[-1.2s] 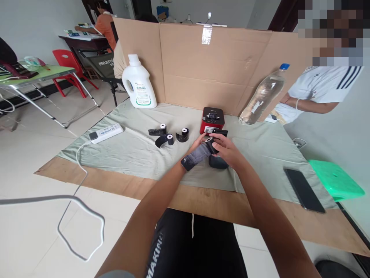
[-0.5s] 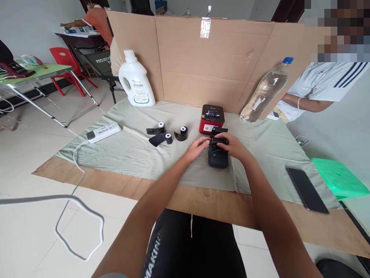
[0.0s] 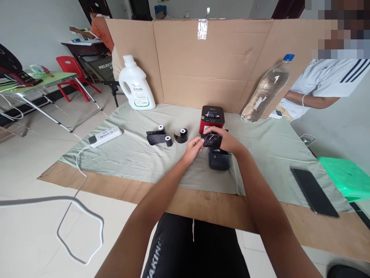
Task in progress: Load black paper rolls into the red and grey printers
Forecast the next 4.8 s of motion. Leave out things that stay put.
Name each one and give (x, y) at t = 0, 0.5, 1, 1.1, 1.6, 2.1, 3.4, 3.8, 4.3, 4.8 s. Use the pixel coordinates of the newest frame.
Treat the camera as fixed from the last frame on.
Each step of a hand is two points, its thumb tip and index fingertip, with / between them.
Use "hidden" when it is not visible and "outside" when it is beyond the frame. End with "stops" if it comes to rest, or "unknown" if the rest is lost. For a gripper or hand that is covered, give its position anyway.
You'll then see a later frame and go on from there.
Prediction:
black paper roll: (212, 141) (220, 144) (220, 146) (220, 146) (217, 144) (219, 148) hidden hidden hidden hidden
left hand: (205, 138)/(204, 145) (214, 148)/(212, 141) (216, 157)/(217, 146) (217, 159)/(219, 149) (218, 162)/(219, 155) (216, 159)/(219, 160) (219, 151)/(220, 152) (216, 148)/(216, 142) (214, 149)/(212, 141) (211, 147)/(208, 138)
right hand: (207, 141)/(204, 135) (222, 145)/(217, 142) (222, 142)/(218, 139) (222, 144)/(218, 140) (219, 149)/(216, 146) (225, 134)/(222, 130) (222, 152)/(219, 145) (223, 153)/(218, 145) (224, 154)/(218, 144) (209, 149)/(219, 141)

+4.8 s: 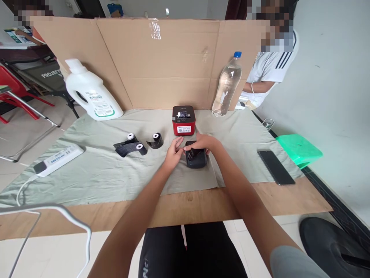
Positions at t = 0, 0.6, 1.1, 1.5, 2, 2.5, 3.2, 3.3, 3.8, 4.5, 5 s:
grey portable printer: (196, 157) (193, 151) (193, 152) (206, 135) (209, 122) (209, 122) (213, 127) stops
red printer with black lid: (184, 120) (184, 120) (184, 120) (184, 120) (184, 120) (184, 120) (186, 121) (187, 122) (190, 148) (188, 152) (187, 152)
left hand: (186, 147)/(182, 138) (182, 146)/(181, 138) (183, 148)/(182, 139) (183, 149)/(183, 140) (183, 150)/(184, 140) (183, 150)/(184, 140) (181, 130)/(178, 120) (182, 130)/(178, 121) (180, 165)/(175, 150) (177, 168)/(174, 151) (181, 172)/(173, 152)
right hand: (183, 149)/(194, 139) (187, 160)/(205, 144) (186, 161)/(198, 144) (201, 145)/(218, 128) (204, 130)/(218, 116) (205, 128)/(218, 116) (191, 133)/(198, 121) (192, 134)/(198, 122) (196, 165)/(204, 150) (194, 167)/(202, 151) (194, 168)/(199, 151)

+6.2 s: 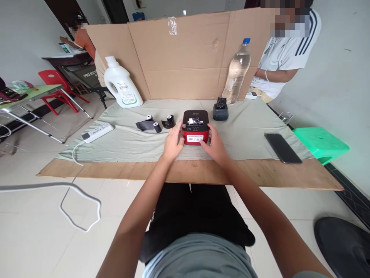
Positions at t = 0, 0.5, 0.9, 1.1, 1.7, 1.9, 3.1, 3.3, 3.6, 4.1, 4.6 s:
black paper roll: hidden hidden hidden hidden (195, 116) (195, 116) (196, 122) (196, 120) (191, 116) (183, 115) (181, 114)
left hand: (182, 138)/(183, 120) (181, 132)/(183, 121) (179, 119)/(187, 122) (181, 120)/(188, 122) (193, 125)/(196, 127) (192, 126)/(195, 126) (189, 129)/(192, 132) (184, 125)/(186, 133) (179, 118)/(180, 118) (182, 120)/(180, 118) (182, 119)/(178, 115)
right hand: (201, 141)/(207, 124) (202, 138)/(206, 124) (208, 129)/(204, 124) (209, 123)/(205, 120) (203, 94)/(203, 97) (200, 99)/(200, 104) (197, 128)/(196, 127) (198, 123)/(196, 123) (191, 118)/(187, 115) (183, 122)/(185, 117) (184, 120)/(183, 115)

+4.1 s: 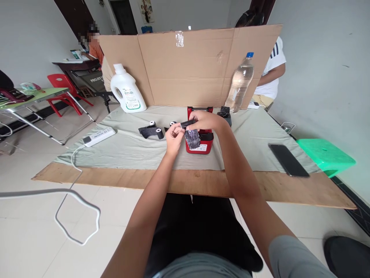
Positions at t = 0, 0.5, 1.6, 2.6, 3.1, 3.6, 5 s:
black paper roll: (187, 124) (185, 123) (165, 122) stops
black paper roll: (173, 127) (173, 127) (173, 127) (177, 108) (190, 117) (198, 127) hidden
left hand: (186, 128)/(183, 126) (186, 128)/(182, 123) (169, 123)/(166, 122) (177, 112)/(173, 117) (196, 130)/(186, 119) (196, 138)/(195, 141) (189, 128)/(190, 125)
right hand: (187, 131)/(189, 125) (188, 128)/(187, 124) (201, 106)/(204, 109) (193, 117)/(191, 117) (188, 120)/(190, 122) (201, 128)/(196, 126) (206, 130)/(203, 122)

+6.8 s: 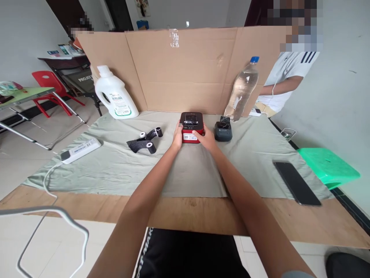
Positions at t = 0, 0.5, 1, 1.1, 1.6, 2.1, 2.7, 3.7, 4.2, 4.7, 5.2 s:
grey portable printer: (223, 130) (223, 130) (223, 130) (223, 130) (223, 132) (203, 156) (204, 158) (205, 162) (205, 160) (205, 163) (205, 165)

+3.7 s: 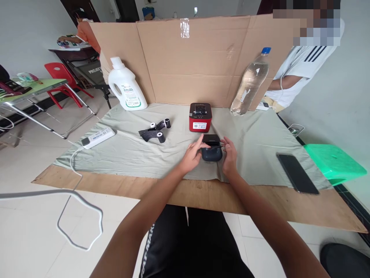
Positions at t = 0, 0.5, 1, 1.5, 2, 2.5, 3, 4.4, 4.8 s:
black paper roll: hidden (211, 141) (210, 142) (210, 135) (194, 136) (189, 134) (193, 138) (187, 135) (176, 123)
left hand: (201, 153)/(204, 133) (200, 156)/(207, 136) (200, 156)/(208, 138) (195, 149)/(198, 132) (188, 137)/(190, 136) (188, 137)/(185, 131) (193, 143)/(190, 128) (187, 136)/(182, 138) (187, 141)/(179, 150)
right hand: (227, 144)/(223, 136) (219, 123)/(213, 125) (213, 141)/(209, 141) (216, 138)/(212, 137) (196, 138)/(194, 135) (191, 134)/(189, 130) (195, 134)/(190, 126) (189, 137)/(183, 133) (176, 124)/(176, 124)

